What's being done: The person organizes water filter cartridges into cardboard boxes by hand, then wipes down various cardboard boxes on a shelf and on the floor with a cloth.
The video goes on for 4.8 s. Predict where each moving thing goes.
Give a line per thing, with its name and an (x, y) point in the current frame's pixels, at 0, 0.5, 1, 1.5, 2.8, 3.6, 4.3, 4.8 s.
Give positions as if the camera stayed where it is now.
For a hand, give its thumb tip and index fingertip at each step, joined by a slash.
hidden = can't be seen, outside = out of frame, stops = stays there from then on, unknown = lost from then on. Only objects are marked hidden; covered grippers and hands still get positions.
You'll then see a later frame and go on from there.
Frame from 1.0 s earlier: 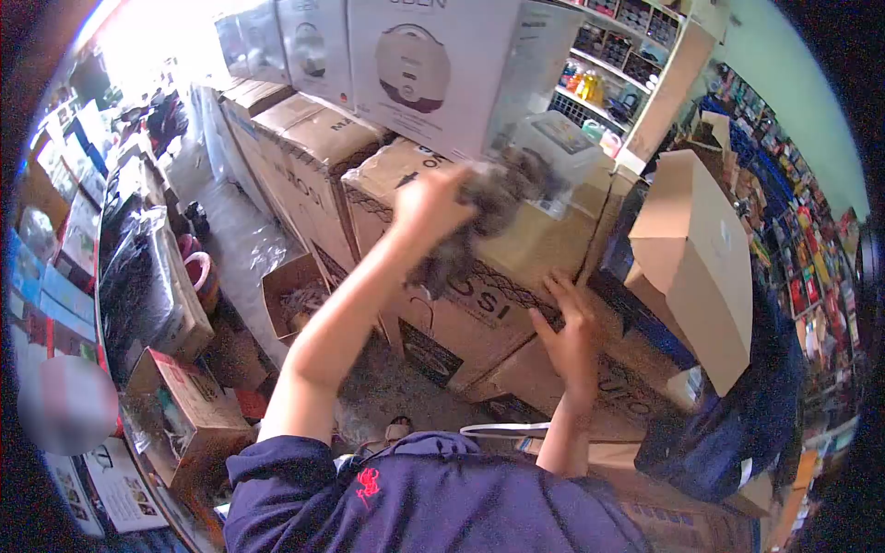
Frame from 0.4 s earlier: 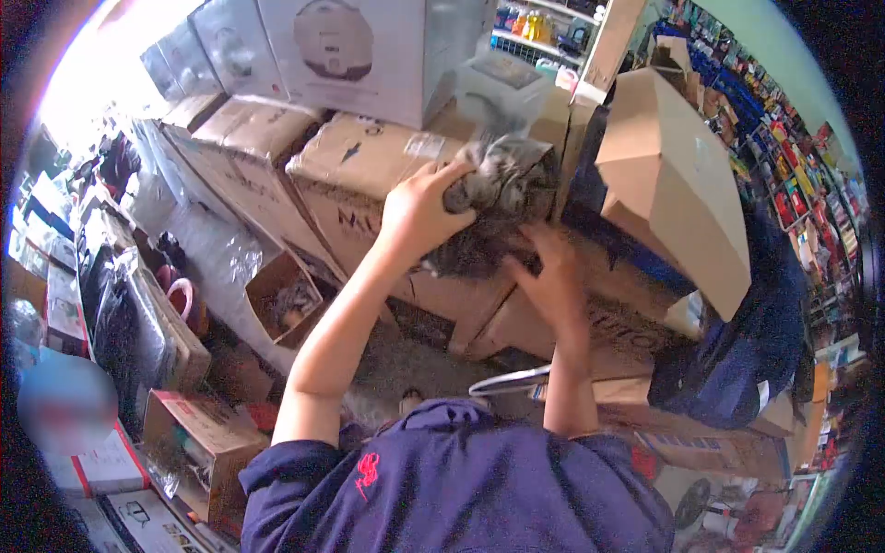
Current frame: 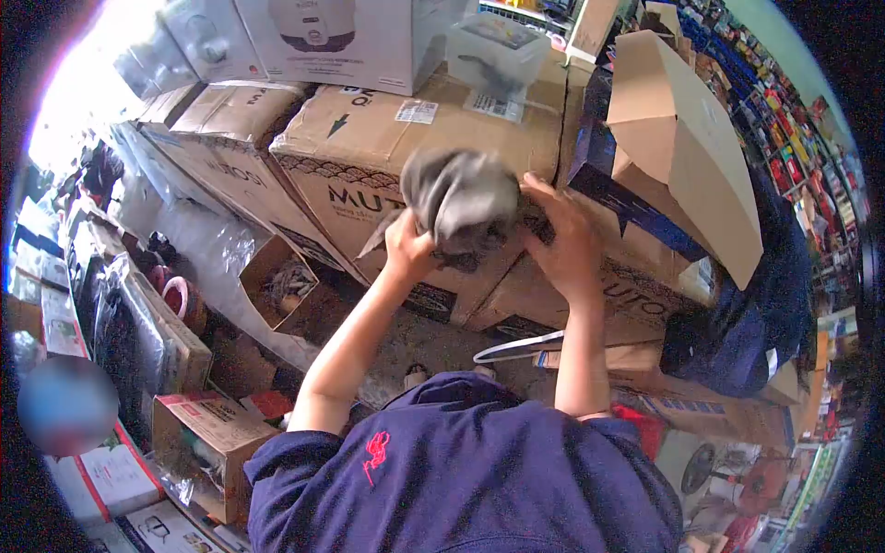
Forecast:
grey cleaning cloth: (460, 205) (464, 288) (352, 155) (417, 145) (429, 242) (385, 244) (332, 220) (476, 315)
white plastic packing strap: (512, 348) (512, 348) (512, 348) (512, 348) (512, 348) (512, 348) (512, 348) (588, 279)
left hand: (452, 238)/(447, 205) (431, 287)/(437, 267) (319, 153)/(311, 129) (431, 166)/(395, 118) (432, 262)/(417, 231) (391, 254)/(366, 237) (342, 233)/(306, 220) (457, 338)/(453, 308)
right hand: (526, 225)/(532, 183) (530, 228)/(523, 187) (526, 226)/(523, 188) (523, 224)/(523, 187) (531, 224)/(525, 187) (533, 222)/(524, 188) (528, 219)/(522, 188) (562, 281)/(580, 255)

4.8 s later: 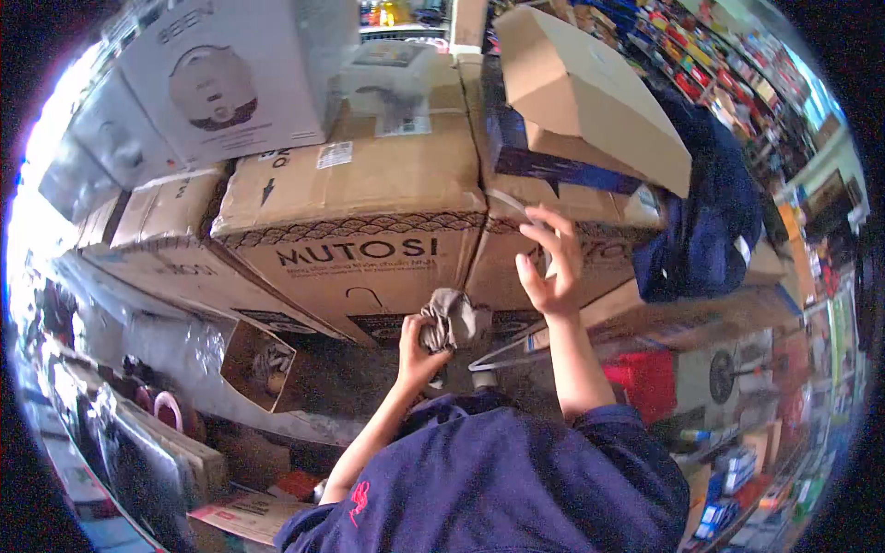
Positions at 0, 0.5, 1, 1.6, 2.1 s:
grey cleaning cloth: (454, 322) (523, 335) (576, 356) (602, 293) (476, 310)
white plastic packing strap: (542, 249) (547, 255) (559, 279) (467, 233) (476, 235)
left hand: (445, 350)/(430, 324) (507, 379)/(522, 321) (566, 264)/(576, 242) (462, 238)/(499, 200) (468, 238)/(494, 200)
right hand: (519, 256)/(525, 227) (505, 362)/(516, 307) (605, 355)/(589, 328) (600, 306)/(646, 284) (486, 316)/(483, 298)

